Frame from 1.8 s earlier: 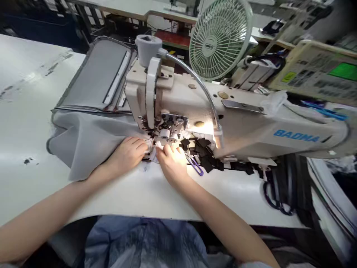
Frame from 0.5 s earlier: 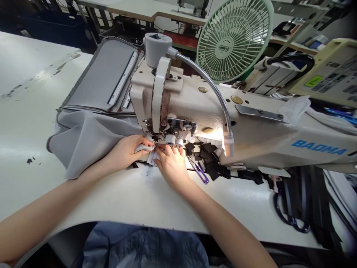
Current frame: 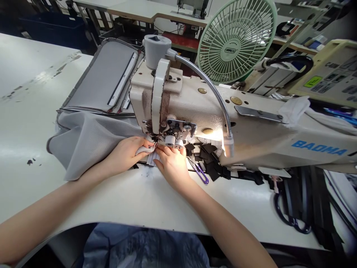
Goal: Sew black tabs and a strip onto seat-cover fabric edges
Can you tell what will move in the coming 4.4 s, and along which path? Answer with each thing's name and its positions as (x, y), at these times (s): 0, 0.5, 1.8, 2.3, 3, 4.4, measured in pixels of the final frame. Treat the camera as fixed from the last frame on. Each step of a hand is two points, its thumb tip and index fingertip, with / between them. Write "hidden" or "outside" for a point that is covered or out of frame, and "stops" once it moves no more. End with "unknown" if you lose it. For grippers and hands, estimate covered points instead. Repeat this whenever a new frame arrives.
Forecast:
left hand: (150, 151)/(148, 150) (143, 154)/(152, 149) (141, 156)/(148, 153) (141, 153)/(148, 150) (140, 156)/(151, 153) (144, 150)/(150, 146)
right hand: (155, 159)/(156, 149) (156, 158)/(157, 149) (158, 156)/(155, 148) (155, 158)/(155, 151) (161, 158)/(159, 157) (157, 154)/(155, 144)

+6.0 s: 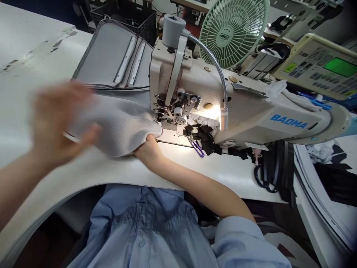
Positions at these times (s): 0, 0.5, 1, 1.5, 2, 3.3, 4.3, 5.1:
grey and maroon seat cover: (112, 95) (110, 91) (111, 91) (112, 88) (112, 90) stops
left hand: (121, 142)/(138, 127) (141, 142)/(155, 130) (145, 135)/(150, 123) (154, 129)/(151, 130) (148, 129)/(156, 125) (156, 142)/(155, 131) (155, 140)/(157, 132) (154, 143)/(154, 134)
right hand: (139, 146)/(135, 147) (144, 158)/(144, 156) (154, 133)/(155, 134) (163, 136)/(159, 138) (163, 135)/(158, 137) (160, 136)/(159, 135) (166, 134)/(161, 133) (159, 129)/(160, 132)

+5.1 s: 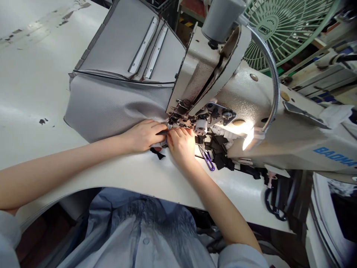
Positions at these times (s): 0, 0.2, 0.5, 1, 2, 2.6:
grey and maroon seat cover: (122, 84) (122, 83) (122, 78) (121, 78) (121, 78) (123, 71)
left hand: (162, 149)/(163, 138) (164, 145)/(163, 135) (161, 137)/(165, 136) (158, 134)/(162, 136) (163, 141)/(161, 141) (165, 133)/(163, 133)

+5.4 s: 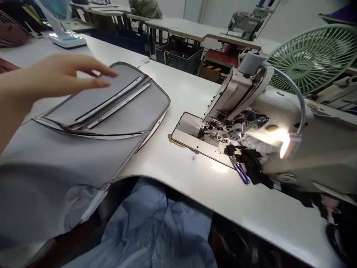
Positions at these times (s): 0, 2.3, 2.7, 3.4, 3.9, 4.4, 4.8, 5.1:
grey and maroon seat cover: (84, 141) (85, 99) (105, 103) (106, 144) (114, 104) (139, 118) (145, 120) (139, 120)
left hand: (106, 73)/(107, 65) (159, 143)/(168, 132) (151, 159)/(163, 153) (141, 123)/(157, 126) (190, 118)/(185, 124) (186, 140)/(184, 134) (185, 151)/(187, 136) (185, 151)/(186, 142)

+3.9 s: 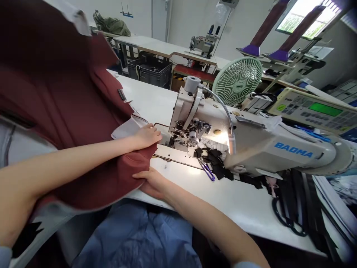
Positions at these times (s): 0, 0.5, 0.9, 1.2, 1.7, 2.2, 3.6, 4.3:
grey and maroon seat cover: (70, 127) (103, 136) (111, 137) (104, 137) (93, 138) (109, 131) (123, 129) (125, 129)
small black tab: hidden hidden hidden (204, 150) (158, 154) (164, 148) (171, 141) hidden
left hand: (158, 130)/(156, 135) (159, 149)/(157, 144) (158, 160)/(160, 146) (158, 161)/(160, 151) (159, 159)/(161, 150) (164, 149)/(165, 145) (170, 141)/(170, 138) (163, 151)/(164, 151)
right hand: (133, 175)/(129, 167) (152, 180)/(151, 179) (204, 157)/(200, 150) (207, 152)/(204, 153) (164, 159)/(162, 159) (164, 167)/(163, 166) (170, 161)/(171, 161) (139, 184)/(128, 177)

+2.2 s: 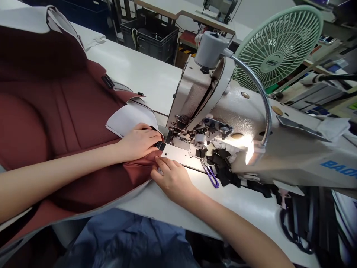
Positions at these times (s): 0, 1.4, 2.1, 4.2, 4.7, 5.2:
grey and maroon seat cover: (70, 127) (93, 124) (94, 123) (97, 127) (128, 142) (136, 146)
small black tab: (160, 145) (169, 135) hidden hidden hidden hidden
left hand: (158, 147)/(161, 141) (167, 136)/(167, 132) (158, 149)/(158, 149) (166, 157)/(166, 147) (164, 160)/(165, 151) (164, 162)/(164, 153)
right hand: (157, 172)/(156, 169) (165, 163)/(167, 162) (118, 203)/(104, 192) unknown

